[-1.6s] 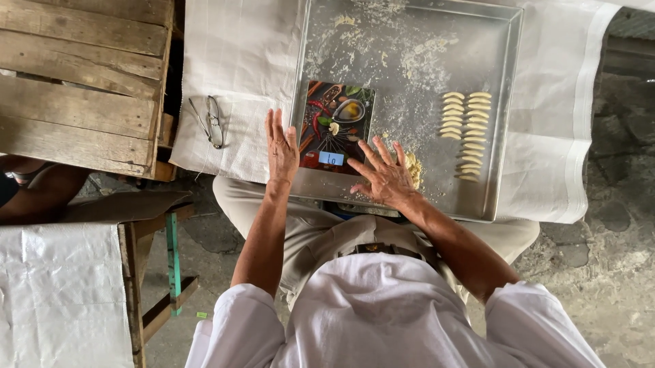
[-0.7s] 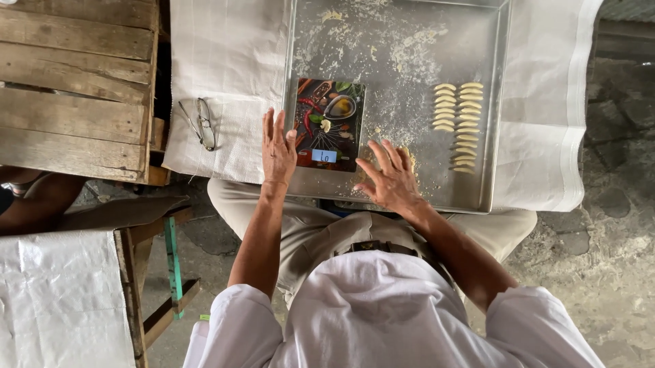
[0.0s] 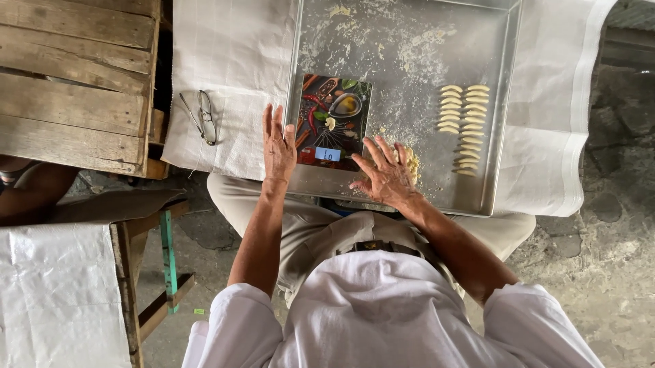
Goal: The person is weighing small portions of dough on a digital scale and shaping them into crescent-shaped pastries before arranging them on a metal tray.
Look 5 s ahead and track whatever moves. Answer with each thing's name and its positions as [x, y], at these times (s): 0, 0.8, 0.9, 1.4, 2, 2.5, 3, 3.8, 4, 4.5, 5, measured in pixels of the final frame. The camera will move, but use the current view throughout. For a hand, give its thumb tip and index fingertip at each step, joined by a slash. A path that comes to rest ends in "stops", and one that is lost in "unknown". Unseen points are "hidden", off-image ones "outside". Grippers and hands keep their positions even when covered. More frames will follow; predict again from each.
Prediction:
left hand: [292, 127]/[282, 108] [292, 128]/[282, 108] [292, 128]/[282, 108] [290, 128]/[280, 108] [290, 128]/[281, 108] [331, 135]/[323, 116] [325, 127]/[328, 127] [272, 116]/[263, 104] [274, 121]/[271, 119] [279, 123]/[283, 119] [285, 123]/[285, 118]
right hand: [352, 184]/[354, 155] [345, 186]/[347, 159] [345, 186]/[346, 159] [346, 185]/[349, 155] [345, 185]/[346, 158] [370, 161]/[367, 144] [368, 165]/[369, 156] [351, 180]/[351, 159] [350, 182]/[351, 157] stops

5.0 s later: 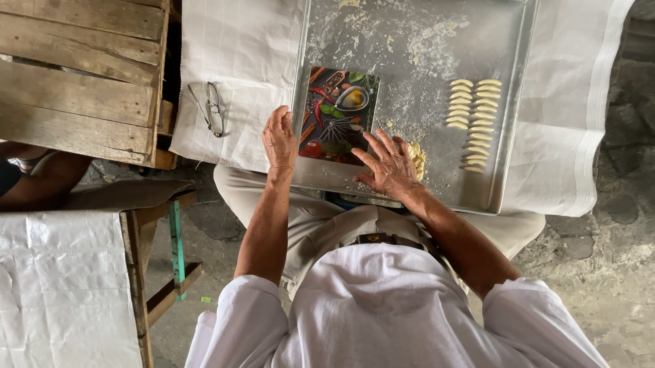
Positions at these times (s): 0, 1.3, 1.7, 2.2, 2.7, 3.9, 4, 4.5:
large lump of yellow dough: [414, 159] [414, 159] [414, 159] [414, 159] [414, 159] [402, 170] [398, 168] [399, 158]
right hand: [353, 179]/[353, 150] [352, 178]/[353, 151] [352, 176]/[357, 143] [352, 178]/[356, 145] [352, 178]/[354, 147] [376, 177]/[383, 152] [380, 166]/[390, 164] [394, 141]/[395, 139]

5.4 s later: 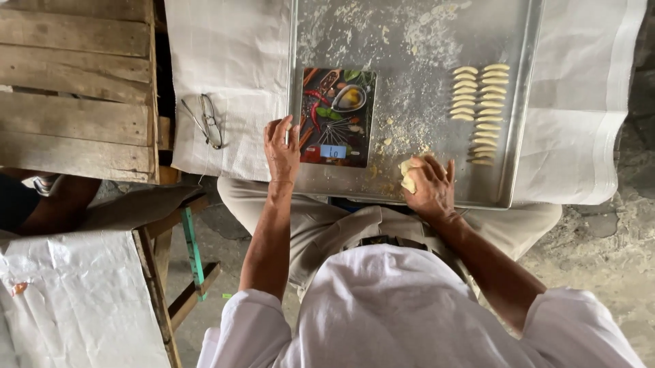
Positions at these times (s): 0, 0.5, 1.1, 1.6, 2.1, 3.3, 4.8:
large lump of yellow dough: [411, 174] [406, 164] [412, 148] [404, 179] [397, 180] [404, 151] [397, 154]
left hand: [298, 125]/[294, 117] [300, 124]/[295, 120] [302, 126]/[297, 122] [352, 172]/[349, 156] [361, 188]/[356, 157] [326, 176]/[330, 161] [343, 185]/[351, 158]
right hand: [403, 178]/[407, 166] [394, 160]/[400, 158] [397, 149]/[405, 135] [383, 191]/[398, 162] [380, 192]/[385, 164] [397, 162]/[402, 140] [387, 153]/[393, 148]

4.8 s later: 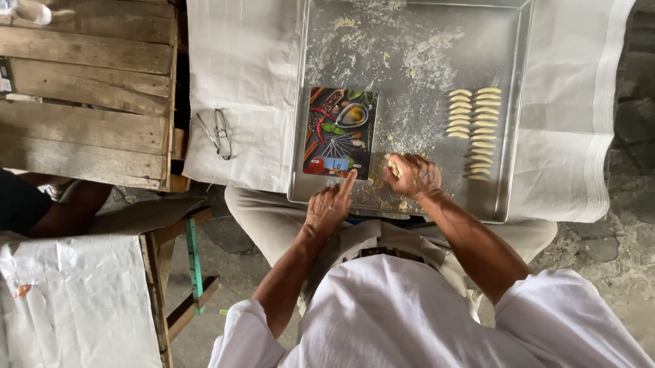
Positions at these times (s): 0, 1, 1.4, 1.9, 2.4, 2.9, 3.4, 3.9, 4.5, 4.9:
large lump of yellow dough: [397, 168] [412, 176] [414, 178] [407, 181] [409, 188] [403, 175] [406, 169] [402, 163] [403, 173] [398, 180]
left hand: [345, 196]/[353, 170] [358, 192]/[356, 165] [357, 193]/[359, 172] [360, 190]/[361, 173] [366, 197]/[357, 165] [362, 204]/[359, 175] [363, 201]/[361, 177] [340, 188]/[351, 167] [359, 182]/[367, 167] [364, 183]/[368, 178]
right hand: [388, 166]/[393, 162] [400, 179]/[410, 162] [401, 187]/[409, 167] [396, 178]/[400, 177] [401, 164]/[408, 170] [396, 181]/[406, 170] [390, 174]/[399, 169] [395, 157]/[403, 160] [398, 170]/[400, 165] [397, 195]/[398, 162]

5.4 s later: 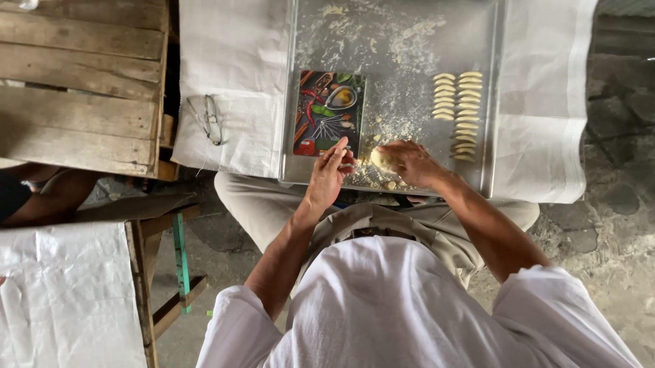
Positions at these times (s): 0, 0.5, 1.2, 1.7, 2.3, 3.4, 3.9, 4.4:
small piece of dough: [346, 150] [352, 157] [336, 137] [325, 123] [328, 127] [370, 162] [378, 168] [385, 174]
left hand: [340, 151]/[347, 140] [352, 155]/[353, 140] [337, 127]/[339, 110] [324, 127]/[317, 105] [331, 126]/[327, 120] [377, 157]/[373, 161] [378, 172]/[376, 166] [384, 174]/[385, 169]
right hand: [390, 165]/[379, 148] [397, 169]/[390, 144] [397, 167]/[391, 144] [400, 170]/[396, 143] [411, 157]/[407, 145] [370, 175]/[374, 159] [378, 177]/[379, 170] [388, 172]/[384, 171]

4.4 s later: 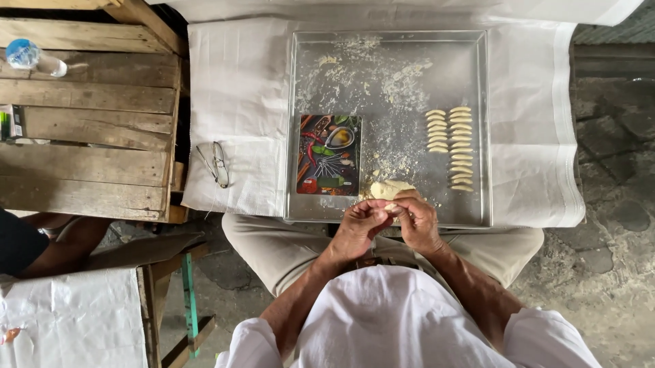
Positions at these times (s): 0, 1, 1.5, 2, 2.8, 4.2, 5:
small piece of dough: [390, 208] [398, 202] [396, 217] hidden hidden [406, 182] [394, 185]
left hand: [388, 208]/[389, 202] [397, 203]/[397, 198] [396, 221]/[400, 210] [390, 206]/[389, 198] [406, 196]/[406, 207] [405, 181]/[405, 183] [397, 192]/[399, 195]
right hand: [393, 205]/[388, 204] [398, 197]/[395, 215] [393, 211]/[396, 228] [387, 206]/[383, 210] [403, 197]/[404, 198] [411, 178]/[408, 174] [403, 196]/[406, 190]

